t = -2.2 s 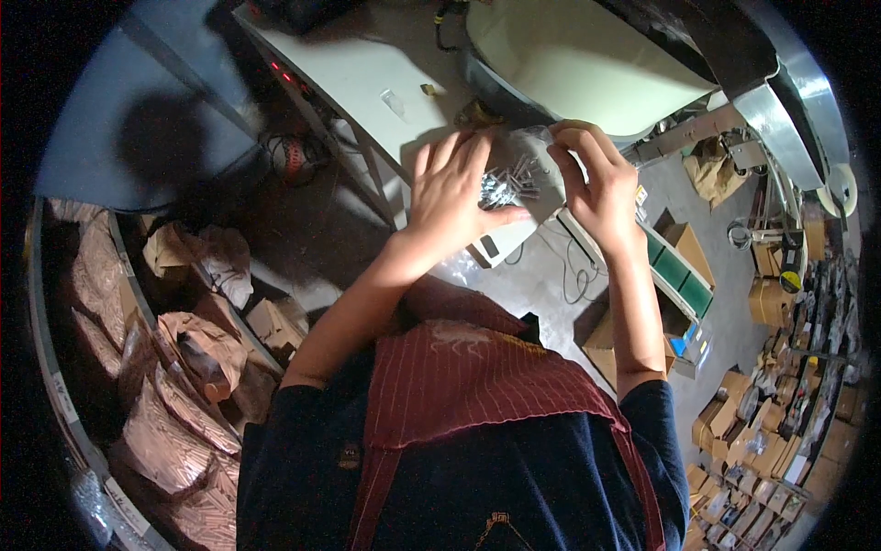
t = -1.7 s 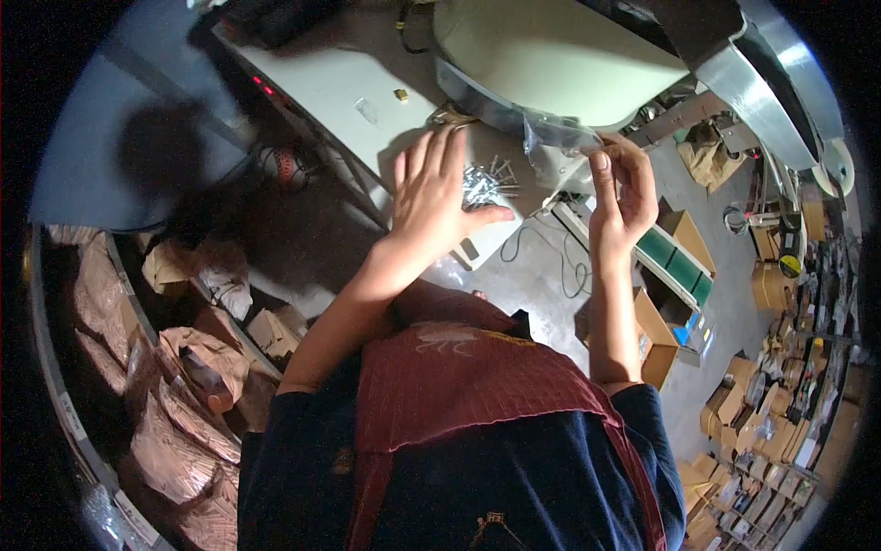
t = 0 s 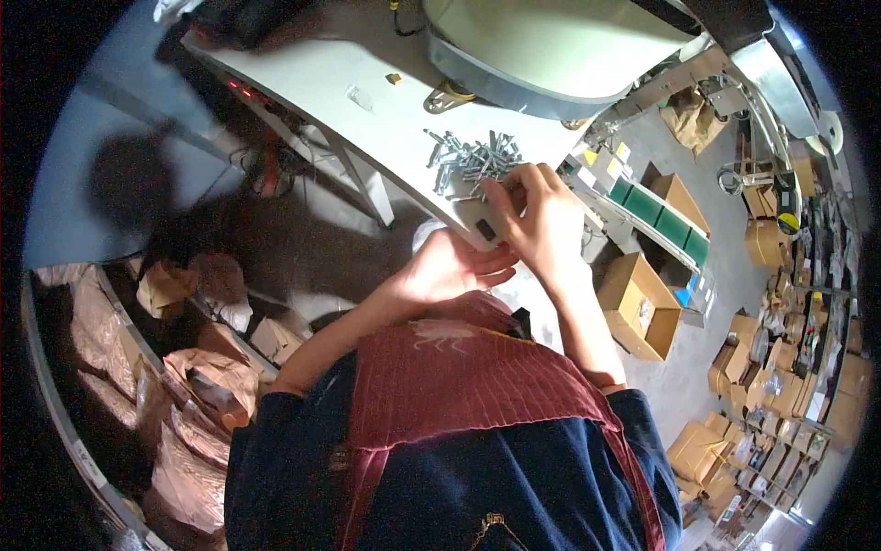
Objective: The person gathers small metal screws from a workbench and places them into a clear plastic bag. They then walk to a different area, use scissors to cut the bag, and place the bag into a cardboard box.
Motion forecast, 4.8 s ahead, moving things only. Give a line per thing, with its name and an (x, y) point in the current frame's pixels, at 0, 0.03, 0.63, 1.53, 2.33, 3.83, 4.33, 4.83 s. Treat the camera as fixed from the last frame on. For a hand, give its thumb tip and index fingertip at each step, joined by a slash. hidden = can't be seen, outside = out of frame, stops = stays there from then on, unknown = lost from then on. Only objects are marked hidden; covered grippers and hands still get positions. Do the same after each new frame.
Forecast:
bunch of small metal screws: (474, 158) (474, 158) (474, 158) (474, 158) (474, 158) (450, 259) (457, 262) (456, 264)
left hand: (475, 221)/(508, 235) (475, 220)/(507, 232) (477, 219)/(516, 234) (476, 201)/(522, 202) (468, 244)/(488, 249) (461, 238)/(469, 245) stops
right hand: (497, 188)/(519, 187) (493, 186)/(517, 187) (505, 208)/(515, 193) (515, 203)/(528, 192) (483, 224)/(481, 204) (506, 204)/(496, 187) (505, 198)/(491, 187) (489, 221)/(481, 203)

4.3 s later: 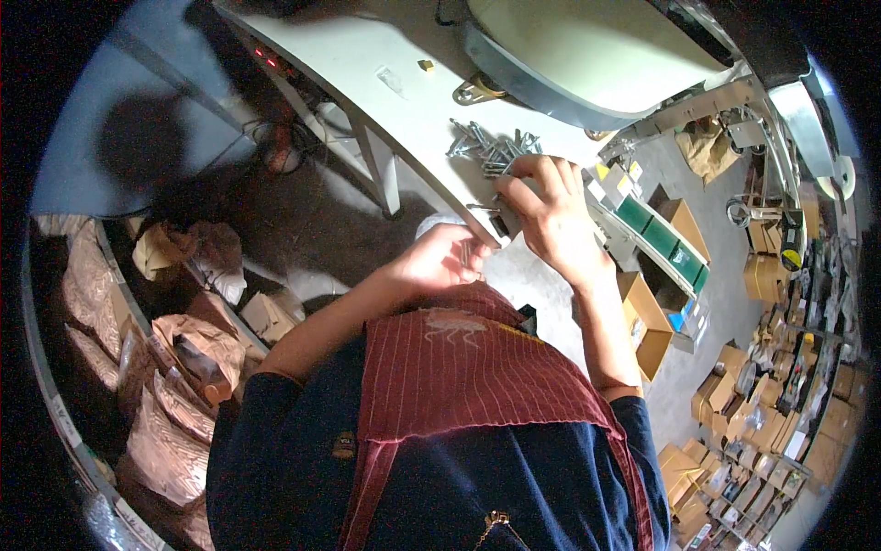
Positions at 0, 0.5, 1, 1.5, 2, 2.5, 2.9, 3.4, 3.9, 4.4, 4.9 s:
bunch of small metal screws: (467, 255) (466, 257) (462, 252) (484, 264) (507, 276) (510, 275) (515, 283) (517, 275) (526, 264) (529, 258) (523, 262)
left hand: (476, 232)/(484, 242) (472, 232)/(482, 242) (464, 232)/(473, 242) (474, 268)/(464, 291) (517, 260)/(512, 271) (523, 256)/(532, 267) (539, 260)/(518, 278) (536, 256)/(534, 272) (542, 238)/(559, 250) (534, 237)/(531, 250) (536, 239)/(533, 250)
right hand: (522, 197)/(510, 184) (503, 218)/(498, 199) (486, 226)/(486, 204) (486, 279)/(481, 266) (526, 193)/(540, 173) (542, 209)/(540, 190) (561, 184)/(558, 156) (546, 163)/(539, 144) (574, 198)/(568, 185) (541, 150)/(549, 136) (536, 144)/(537, 136)

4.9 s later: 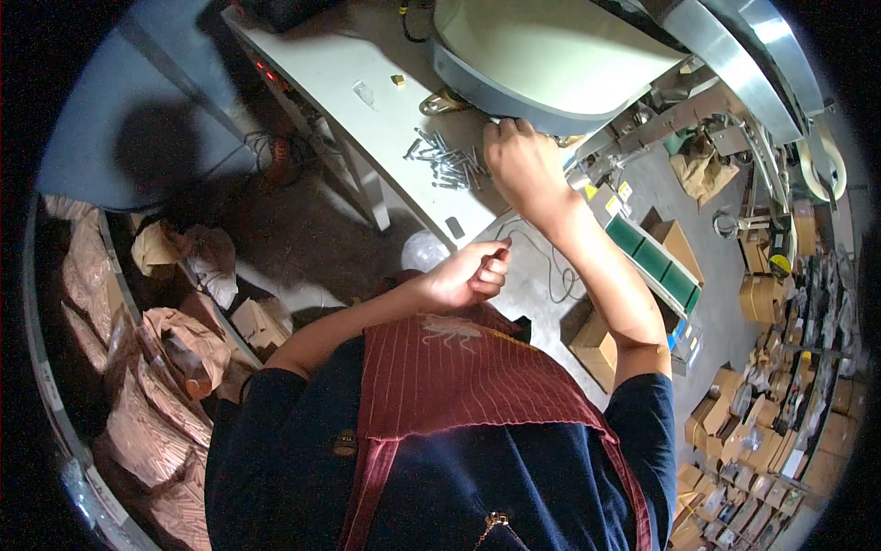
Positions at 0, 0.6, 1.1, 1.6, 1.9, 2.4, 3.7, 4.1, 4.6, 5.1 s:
bunch of small metal screws: (485, 266) (491, 278) (481, 274) (482, 281) (475, 275) (477, 270) (472, 271) (448, 268) (451, 281) (455, 285)
left hand: (504, 247)/(500, 257) (521, 255)/(494, 276) (497, 252)/(505, 264) (508, 265)/(496, 280) (498, 257)/(481, 272) (495, 249)/(498, 263) (492, 256)/(487, 272) (461, 247)/(458, 257) (467, 283)/(483, 286) (482, 270)/(479, 287)
right hand: (502, 152)/(502, 144) (531, 200)/(545, 183) (510, 169)/(515, 160) (511, 213)/(507, 192) (495, 170)/(473, 153) (510, 185)/(502, 171) (487, 217)/(488, 202) (465, 197)/(473, 182) (478, 264)/(478, 243) (483, 181)/(488, 172)

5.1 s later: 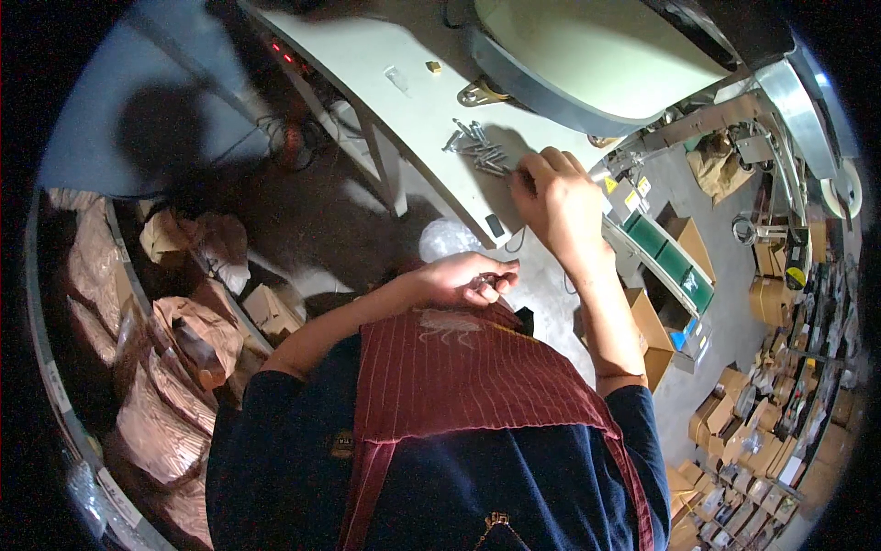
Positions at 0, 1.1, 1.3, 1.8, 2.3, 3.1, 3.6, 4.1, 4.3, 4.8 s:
bunch of small metal screws: (486, 281) (454, 273) (451, 273) (448, 281) (427, 263) (427, 262) (435, 255) (427, 260) (427, 258) (426, 250)
left hand: (513, 267)/(511, 284) (481, 250)/(485, 277) (478, 250)/(477, 286) (480, 255)/(471, 292) (446, 227)/(456, 259) (455, 223)/(448, 252) (449, 217)/(461, 255) (462, 226)/(447, 255) (459, 224)/(451, 251) (452, 218)/(452, 242)
right hand: (523, 178)/(529, 169) (478, 234)/(480, 218) (503, 177)/(508, 152) (527, 179)/(522, 164) (506, 212)/(496, 187) (497, 163)/(492, 146) (455, 241)/(452, 214) (489, 140)/(493, 124) (490, 137)/(496, 123) (513, 138)/(519, 127)

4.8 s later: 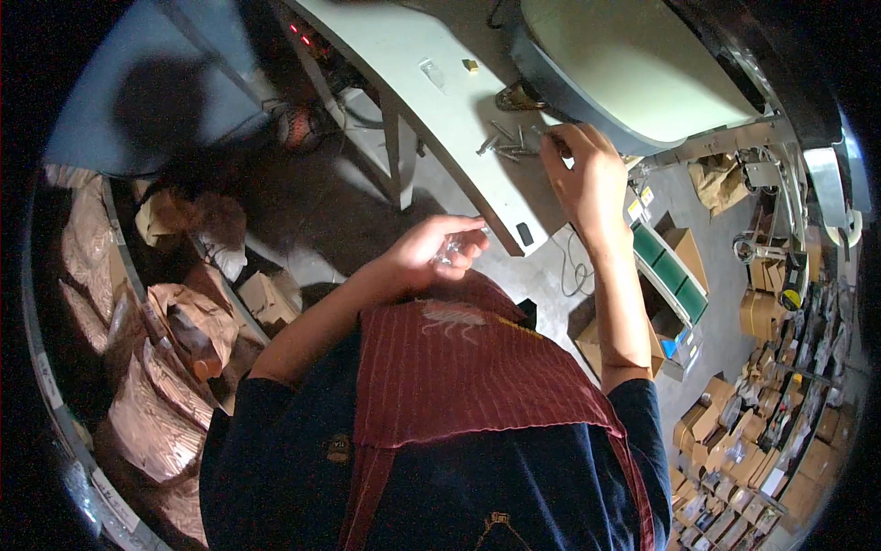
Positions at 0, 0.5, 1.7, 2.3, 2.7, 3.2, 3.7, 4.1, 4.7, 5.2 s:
bunch of small metal screws: (449, 251) (451, 254) (454, 255) (451, 260) (444, 259) (451, 254) (446, 268) (444, 268) (443, 274) (441, 263)
left hand: (477, 220)/(476, 245) (480, 226)/(478, 248) (480, 221)/(475, 243) (488, 227)/(476, 250) (473, 222)/(464, 244) (477, 219)/(485, 240) (477, 232)/(464, 259) (474, 234)/(461, 262) (477, 237)/(462, 269) (465, 225)/(463, 252)
right hand: (548, 148)/(554, 137) (548, 167)/(547, 145) (526, 125)/(536, 118) (537, 153)/(551, 144) (522, 153)/(525, 141) (497, 230)/(491, 206) (502, 155)/(492, 131) (504, 158)/(480, 125) (513, 162)/(482, 121) (509, 159)/(492, 135)

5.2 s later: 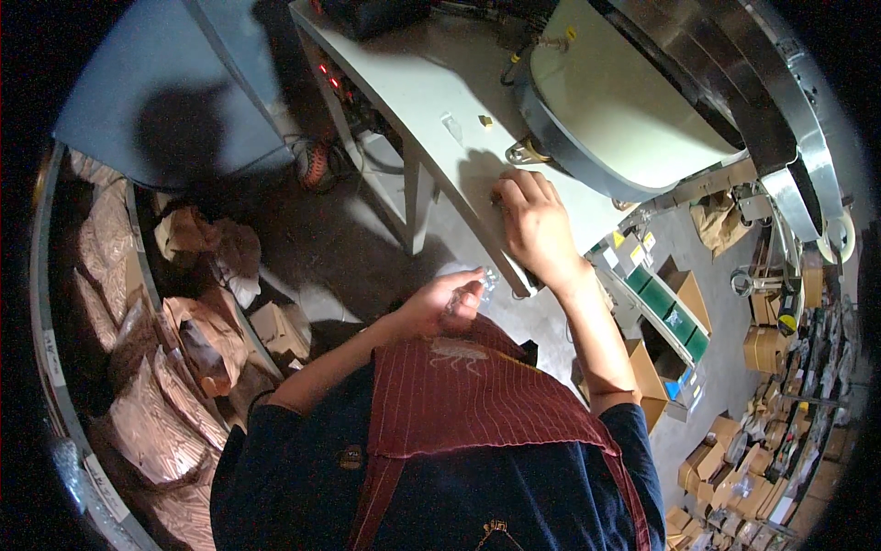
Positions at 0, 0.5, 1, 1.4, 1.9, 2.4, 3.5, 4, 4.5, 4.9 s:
bunch of small metal screws: (453, 302) (437, 287) (416, 287) (364, 271) (374, 324) hidden (646, 407) (666, 418) (705, 433) (728, 419)
small clear plastic scrap: (453, 128) (453, 128) (430, 198) hidden hidden hidden hidden hidden hidden hidden
left hand: (476, 268)/(473, 293) (460, 252)/(458, 272) (436, 245)/(433, 268) (360, 231)/(370, 249) (378, 293)/(382, 316) (431, 296)/(430, 329) (653, 408)/(647, 414) (672, 415)/(673, 419) (711, 428)/(712, 427) (731, 413)/(734, 414)
right hand: (518, 208)/(503, 186) (493, 222)/(478, 203) (455, 213)/(431, 206) (443, 306)/(438, 302) (482, 324)/(485, 320) (508, 378)/(508, 381) (535, 471)/(532, 467) (527, 504)/(522, 504) (616, 525)/(616, 523) (639, 517)/(636, 516)

